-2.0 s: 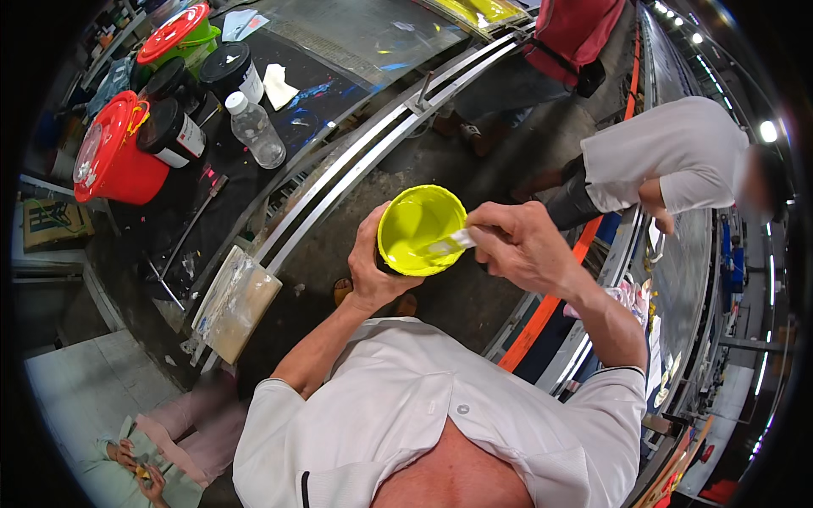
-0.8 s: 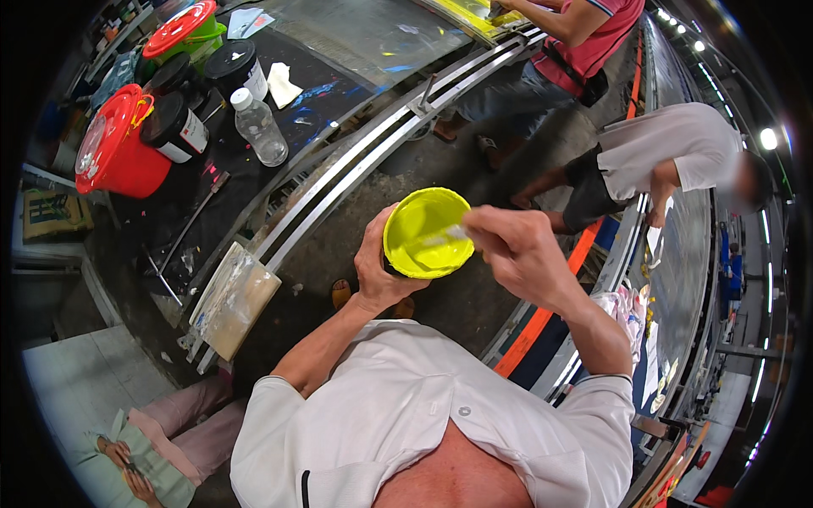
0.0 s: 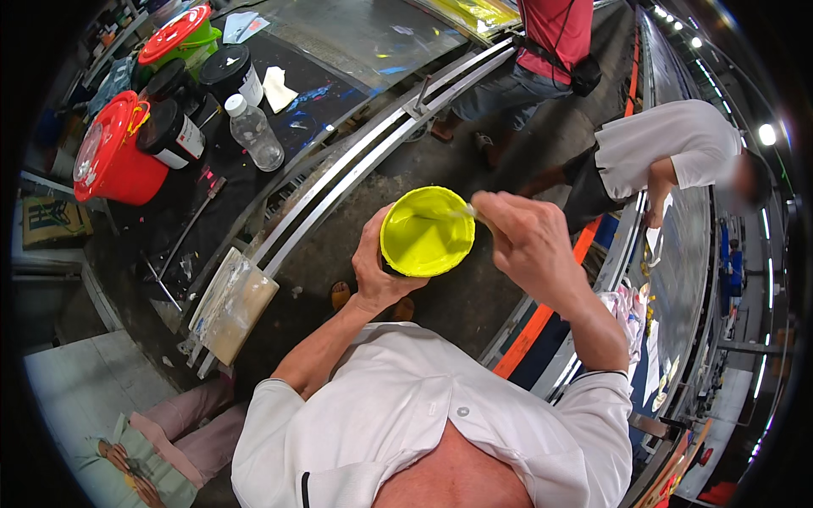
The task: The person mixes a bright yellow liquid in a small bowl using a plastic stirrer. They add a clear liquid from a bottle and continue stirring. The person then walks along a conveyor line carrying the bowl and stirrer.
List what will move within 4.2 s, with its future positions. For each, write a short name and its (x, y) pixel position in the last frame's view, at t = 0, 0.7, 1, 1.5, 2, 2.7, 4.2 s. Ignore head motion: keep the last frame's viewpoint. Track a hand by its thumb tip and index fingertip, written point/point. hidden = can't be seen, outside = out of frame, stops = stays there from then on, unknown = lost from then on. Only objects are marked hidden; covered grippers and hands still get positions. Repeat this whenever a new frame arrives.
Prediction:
small bowl of yellow ink: (427, 232) (430, 240) (428, 241) (431, 247) (433, 239) (479, 203) (455, 42)
white plastic stirrer: (451, 213) (446, 221) (452, 256) (432, 230) (438, 248) (520, 211) (500, 10)
left hand: (431, 266)/(395, 210) (433, 275)/(397, 216) (432, 276)/(396, 219) (433, 283)/(401, 224) (435, 274)/(404, 215) (478, 238)/(452, 179) (471, 72)/(430, 26)
right hand: (490, 229)/(482, 215) (479, 228)/(468, 212) (481, 248)/(473, 247) (463, 229)/(458, 223) (484, 248)/(462, 232) (547, 213)/(541, 198) (533, 19)/(527, 8)

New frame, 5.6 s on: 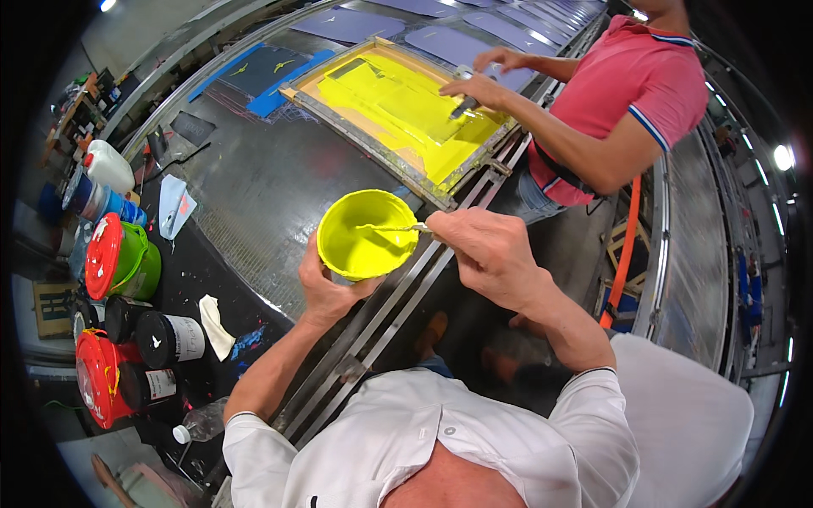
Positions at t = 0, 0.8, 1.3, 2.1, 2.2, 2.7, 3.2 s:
small bowl of yellow ink: (367, 236) (390, 155) (374, 95) (373, 79) (373, 76) (367, 66) (370, 67)
white plastic stirrer: (396, 229) (440, 136) (422, 71) (419, 70) (420, 72) (424, 70) (412, 58)
left hand: (384, 269)/(343, 220) (407, 181)/(372, 145) (378, 114)/(355, 82) (366, 97)/(360, 62) (368, 92)/(359, 60) (372, 79)/(355, 63) (370, 84)/(358, 59)
right hand: (458, 246)/(432, 224) (470, 143)/(468, 133) (451, 70)/(445, 70) (432, 67)/(432, 68) (434, 70)/(433, 70) (436, 65)/(435, 65) (425, 50)/(422, 51)

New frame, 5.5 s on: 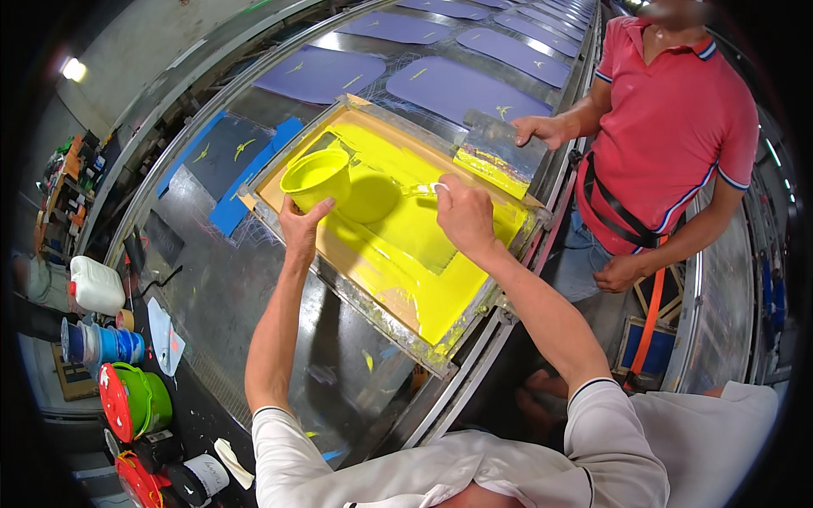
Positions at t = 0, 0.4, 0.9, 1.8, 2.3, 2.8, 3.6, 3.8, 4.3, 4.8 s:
small bowl of yellow ink: (316, 180) (346, 196) (373, 238) (466, 503) outside outside outside outside (490, 493) (496, 493)
white plastic stirrer: (420, 189) (406, 159) (401, 234) outside outside outside outside (481, 496) (439, 465) (443, 456)
left hand: (331, 199)/(311, 180) (362, 218)/(326, 190) (394, 267)/(352, 226) (472, 503)/(435, 477) outside outside outside/(434, 493) outside/(441, 484) (490, 494)/(471, 467) (508, 493)/(489, 466)
right hand: (441, 189)/(443, 191) (451, 156)/(444, 153) (437, 233)/(436, 216) outside outside outside outside outside/(500, 501) (454, 480)/(448, 478) (463, 466)/(460, 463)

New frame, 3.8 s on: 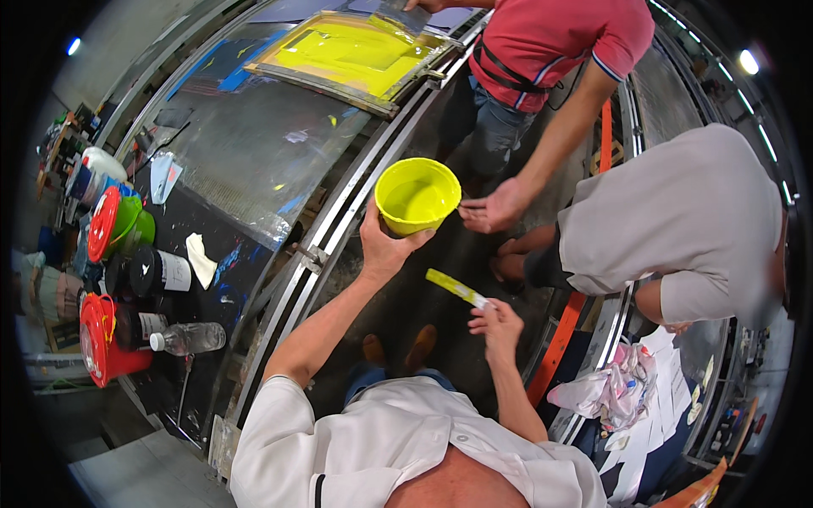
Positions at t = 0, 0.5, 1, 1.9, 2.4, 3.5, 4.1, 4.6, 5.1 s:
small bowl of yellow ink: (417, 197) (439, 182) (439, 150) (399, 55) stops
white plastic stirrer: (459, 290) (411, 280) (415, 276) (422, 286) (424, 284) (413, 278) (413, 276) (409, 279) (408, 283)
left hand: (429, 229)/(394, 189) (451, 209)/(421, 171) (456, 162)/(423, 118) (258, 193)/(339, 168) (272, 262)/(257, 239) (298, 296)/(263, 281) stops
right hand: (487, 304)/(483, 298) (430, 299)/(424, 299) (438, 287)/(435, 286) (444, 295)/(440, 294) (447, 291)/(443, 290) (437, 282)/(433, 281) (437, 281)/(434, 280) (432, 283)/(429, 283) (432, 288)/(428, 287)

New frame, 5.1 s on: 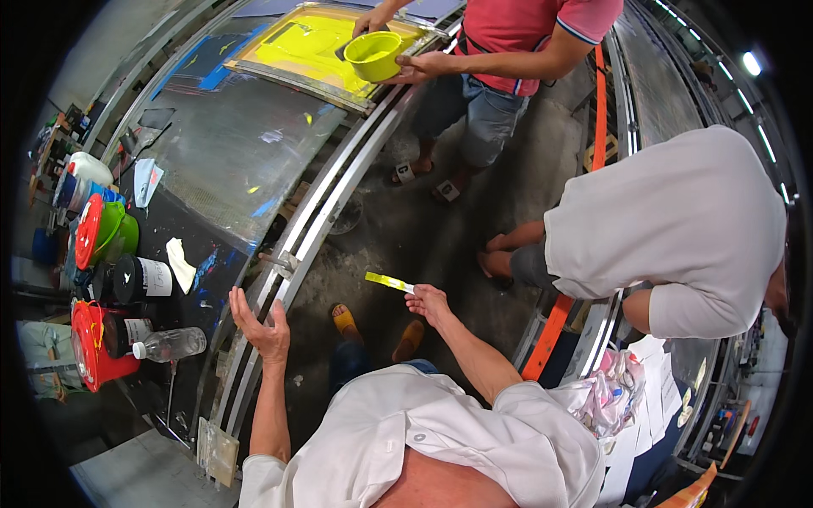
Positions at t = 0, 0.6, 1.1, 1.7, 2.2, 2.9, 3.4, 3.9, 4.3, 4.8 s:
white plastic stirrer: (390, 282) (389, 278) (398, 268) (402, 268) (400, 269) (394, 270) (390, 274) (389, 276) (385, 280) (384, 281)
right hand: (414, 287)/(411, 286) (414, 282)/(411, 281) (424, 274)/(418, 274) (428, 273)/(424, 273) (428, 274)/(422, 275) (421, 273)/(416, 274) (417, 276)/(412, 277) (416, 279)/(411, 279) stops

